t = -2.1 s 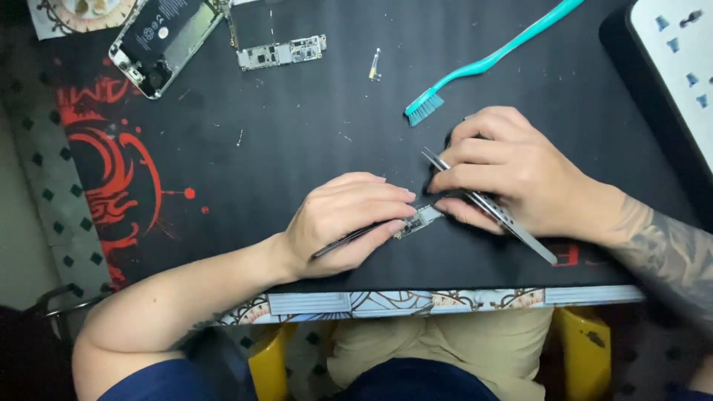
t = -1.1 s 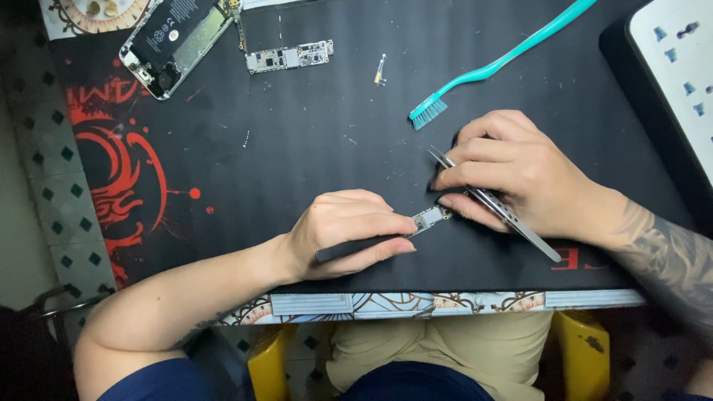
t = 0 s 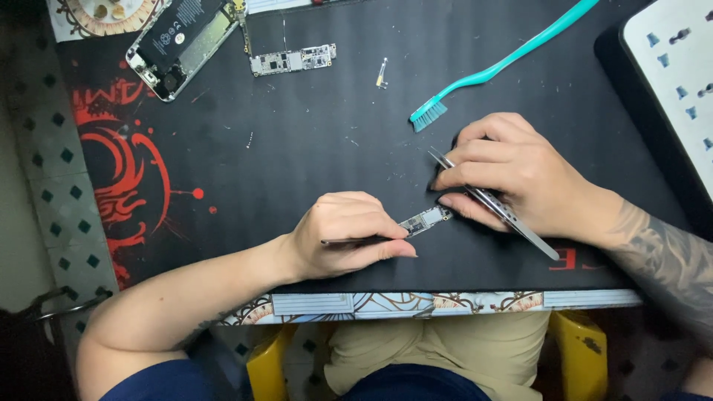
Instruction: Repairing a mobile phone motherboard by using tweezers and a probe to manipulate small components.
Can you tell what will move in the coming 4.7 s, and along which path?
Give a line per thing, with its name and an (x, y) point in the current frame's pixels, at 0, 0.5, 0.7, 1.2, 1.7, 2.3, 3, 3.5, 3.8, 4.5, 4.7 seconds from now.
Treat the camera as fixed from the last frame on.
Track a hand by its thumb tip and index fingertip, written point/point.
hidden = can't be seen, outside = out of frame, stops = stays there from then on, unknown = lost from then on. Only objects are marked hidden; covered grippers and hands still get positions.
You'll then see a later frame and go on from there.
phone motherboard: (414, 225) (418, 222) (421, 221) (418, 222) (422, 221) (423, 221) (423, 221) (420, 225) (419, 230) (423, 226) (430, 224)
silver tweezers: (495, 205) (495, 204) (494, 204) (498, 203) (498, 203) (500, 205) (499, 205) (494, 212) (488, 222) (519, 203) (532, 197)
black tweezer-like probe: (363, 239) (363, 236) (361, 239) (370, 235) (372, 232) (372, 234) (373, 234) (363, 240) (365, 242) (357, 248) (356, 257)
left hand: (413, 255)/(399, 240) (410, 241)/(404, 232) (410, 238)/(409, 228) (396, 224)/(411, 222) (409, 237)/(411, 225) (412, 239)/(411, 226) (410, 238)/(412, 226) (409, 239)/(411, 231) (408, 236)/(411, 235) (398, 234)/(413, 234) (398, 236)/(420, 238)
right hand: (439, 195)/(440, 187) (441, 195)/(441, 187) (441, 195)/(441, 187) (442, 189)/(437, 175) (445, 190)/(437, 178) (444, 193)/(439, 178) (444, 193)/(439, 178) (441, 210)/(436, 187) (438, 227)/(431, 196) (468, 192)/(438, 181) (458, 198)/(463, 195)

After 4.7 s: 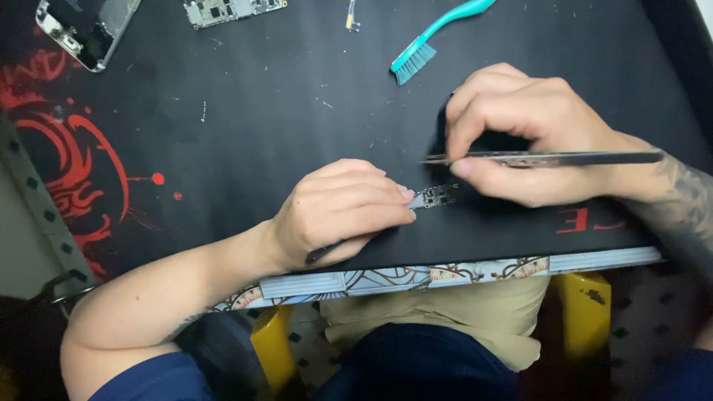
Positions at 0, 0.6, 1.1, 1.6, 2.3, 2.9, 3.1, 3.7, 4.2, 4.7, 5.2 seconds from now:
silver tweezers: (541, 159) (536, 189) (513, 206) (520, 215) stops
left hand: (381, 218)/(407, 216) (388, 214)/(401, 217) (391, 217)/(398, 220) stops
right hand: (451, 166)/(457, 162) (448, 206)/(475, 212) (439, 225)/(458, 223) (440, 219)/(469, 225) (439, 227)/(471, 225) (440, 227)/(473, 229) (438, 225)/(471, 230) (439, 226)/(469, 228) (438, 226)/(471, 230) (441, 223)/(476, 228) (440, 224)/(470, 229)

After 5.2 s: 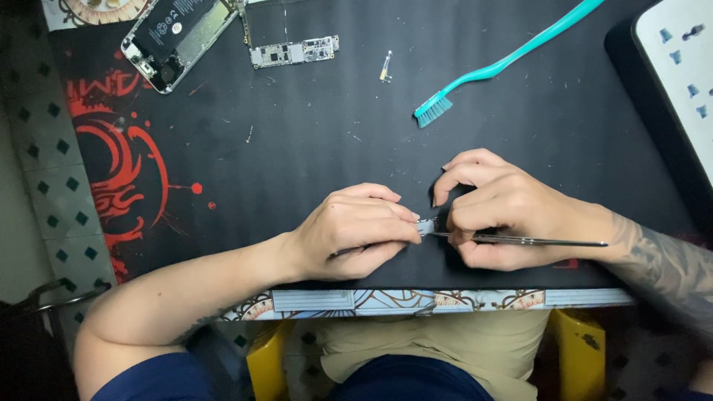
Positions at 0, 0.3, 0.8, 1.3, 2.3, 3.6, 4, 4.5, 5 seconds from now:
right hand: (452, 243)/(477, 250) (450, 240)/(474, 247) (451, 226)/(479, 241) (449, 229)/(474, 238) (450, 237)/(465, 244) (444, 231)/(468, 240) (444, 230)/(470, 240) (443, 232)/(467, 240) (444, 239)/(468, 242)

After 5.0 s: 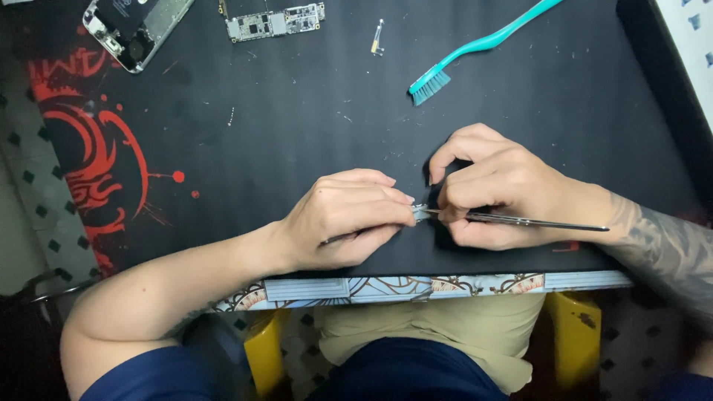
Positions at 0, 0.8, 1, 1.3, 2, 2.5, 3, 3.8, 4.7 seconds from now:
phone motherboard: (419, 213) (420, 212) (420, 212) (421, 215) (396, 214) (390, 221) (399, 178) (394, 213) (397, 219)
silver tweezers: (516, 221) (523, 220) (523, 221) (559, 190) (494, 221) (470, 214) (501, 200) (482, 210) (492, 203)
black tweezer-like probe: (350, 235) (349, 235) (350, 235) (351, 237) (345, 224) (325, 203) (328, 198) (342, 201) (348, 213)
left hand: (401, 218)/(408, 223) (401, 217)/(407, 223) (400, 217)/(406, 223) (401, 220)/(407, 225) (377, 217)/(386, 228) (374, 195)/(371, 190) (373, 181)/(373, 187) (387, 193)/(388, 188) (388, 202)/(391, 204)
right hand: (441, 226)/(466, 228) (446, 223)/(472, 226) (447, 224)/(472, 229) (461, 172)/(492, 189) (415, 226)/(457, 228) (410, 227)/(414, 203) (432, 186)/(451, 178) (442, 197)/(431, 192) (435, 188)/(434, 187)

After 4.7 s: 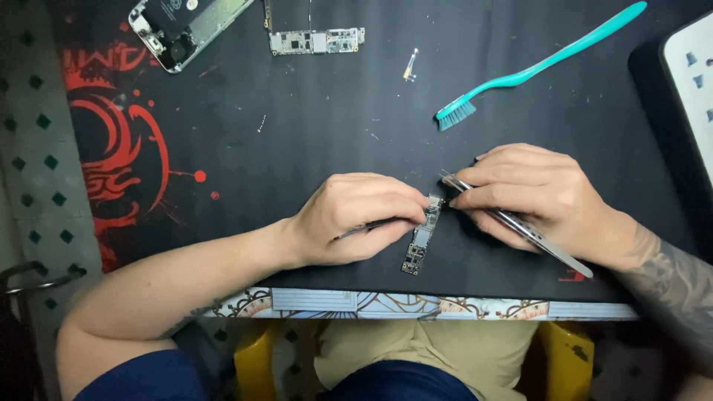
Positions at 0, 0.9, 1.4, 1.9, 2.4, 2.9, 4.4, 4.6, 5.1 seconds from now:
phone motherboard: (422, 235) (424, 232) (425, 235) (425, 235) (425, 235) (426, 235) (430, 237) (436, 237) (437, 236)
left hand: (414, 218)/(419, 220) (424, 233)/(422, 226) (419, 224)/(422, 225) (410, 218)/(423, 219) (414, 221)/(425, 219) (413, 221)/(425, 220) (423, 227)/(427, 223) stops
right hand: (461, 208)/(460, 207) (462, 206)/(460, 203) (464, 205)/(460, 201) (462, 203)/(462, 203) (462, 203)/(462, 203) (472, 203)/(463, 201) (468, 210)/(457, 205) (481, 205)/(459, 203) (461, 213)/(459, 207)

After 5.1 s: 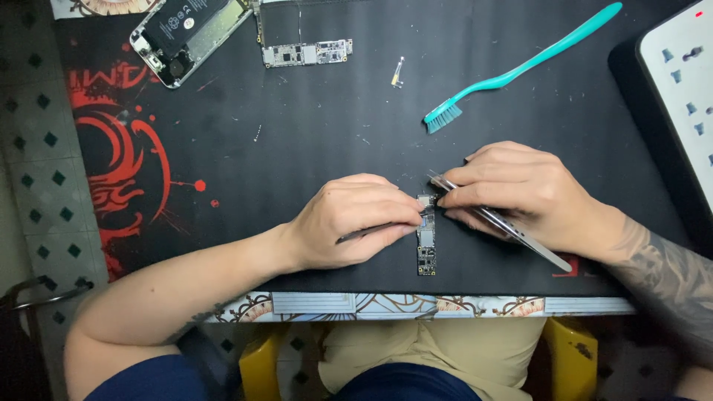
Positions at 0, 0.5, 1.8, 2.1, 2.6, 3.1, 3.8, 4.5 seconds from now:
silver tweezers: (499, 222) (518, 215) (522, 224) (520, 212) (517, 208) (507, 211) stops
right hand: (449, 212)/(447, 206) (463, 200)/(446, 175) (454, 215)/(466, 209) (457, 206)/(457, 197) (458, 204)/(455, 192) (455, 201)/(453, 192) (460, 194)/(458, 192) (459, 196)/(454, 190)

